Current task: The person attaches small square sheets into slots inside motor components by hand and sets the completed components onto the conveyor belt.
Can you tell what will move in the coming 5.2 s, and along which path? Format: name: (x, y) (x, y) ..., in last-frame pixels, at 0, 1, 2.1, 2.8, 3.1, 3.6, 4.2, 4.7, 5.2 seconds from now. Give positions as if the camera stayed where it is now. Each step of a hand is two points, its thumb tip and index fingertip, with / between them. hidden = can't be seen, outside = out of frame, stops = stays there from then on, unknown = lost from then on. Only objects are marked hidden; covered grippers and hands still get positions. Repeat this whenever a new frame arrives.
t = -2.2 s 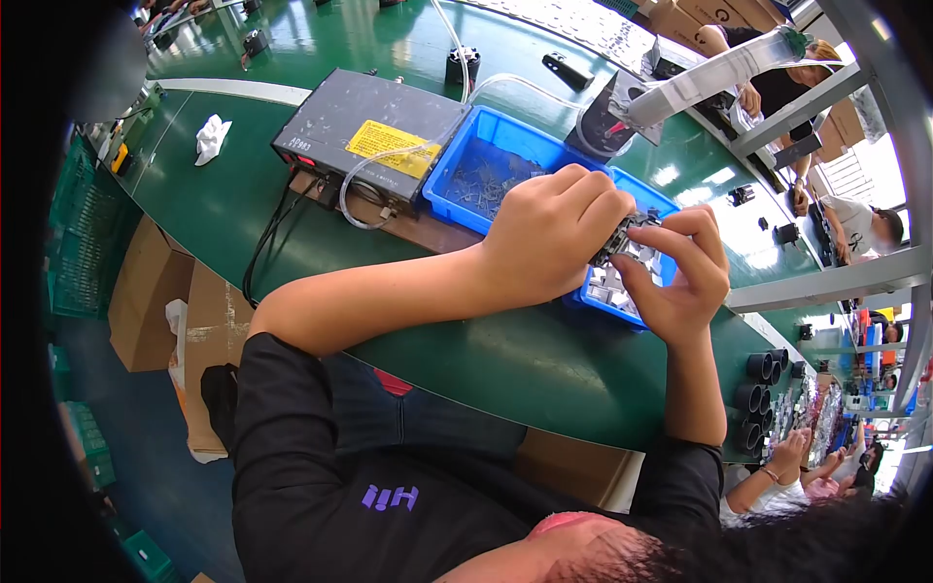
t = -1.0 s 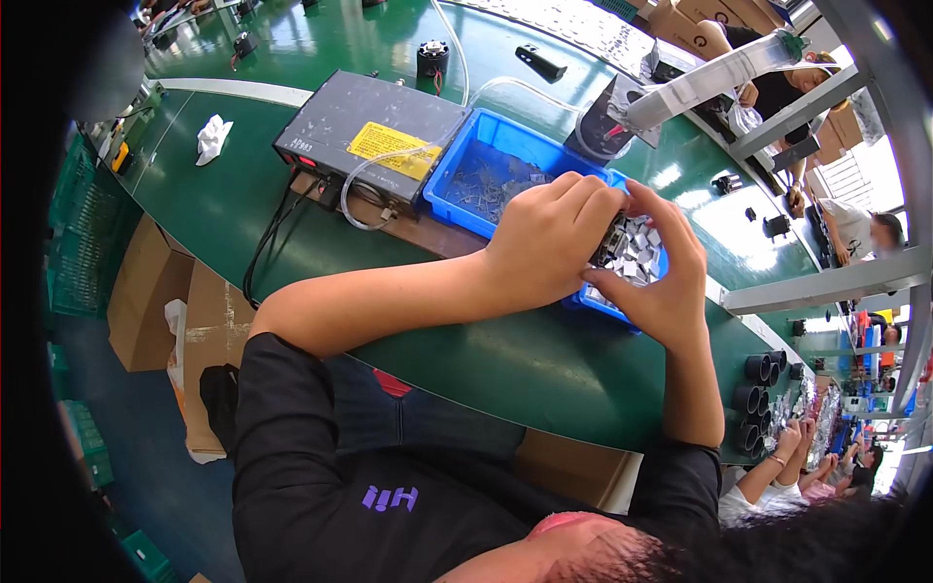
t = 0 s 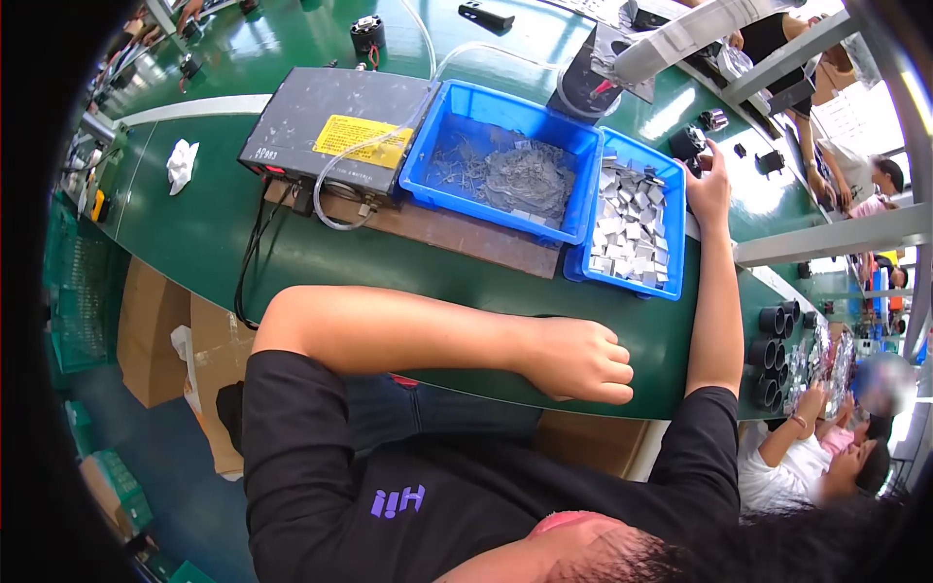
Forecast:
black cylindrical motor component: (688, 143) (544, 54) stops
left hand: (593, 384)/(610, 386) (584, 391)/(578, 387) (586, 374)/(591, 371) stops
right hand: (679, 162)/(706, 143) (716, 183)/(728, 174) (707, 185)/(712, 173) (705, 184)/(708, 173) (705, 185)/(706, 173) (704, 183)/(706, 163) (701, 182)/(702, 166) stops

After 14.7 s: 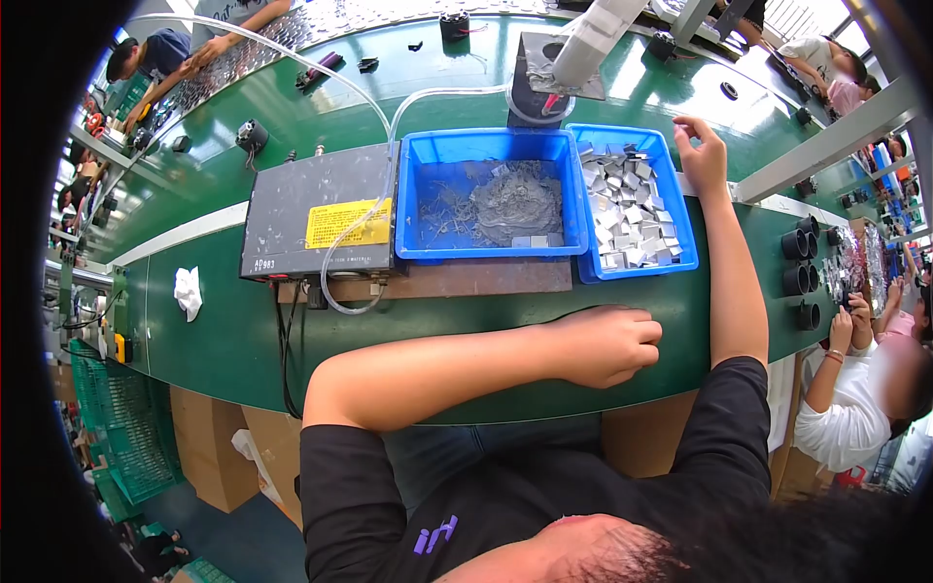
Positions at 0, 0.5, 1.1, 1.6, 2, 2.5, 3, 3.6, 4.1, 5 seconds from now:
right hand: (680, 129)/(674, 122) (670, 177)/(680, 187) (672, 170)/(682, 181) (673, 178)/(685, 190) (673, 173)/(681, 185) (679, 179)/(682, 187) (678, 180)/(682, 191) (685, 182)/(685, 193) (681, 181)/(682, 192) (681, 171)/(685, 181)

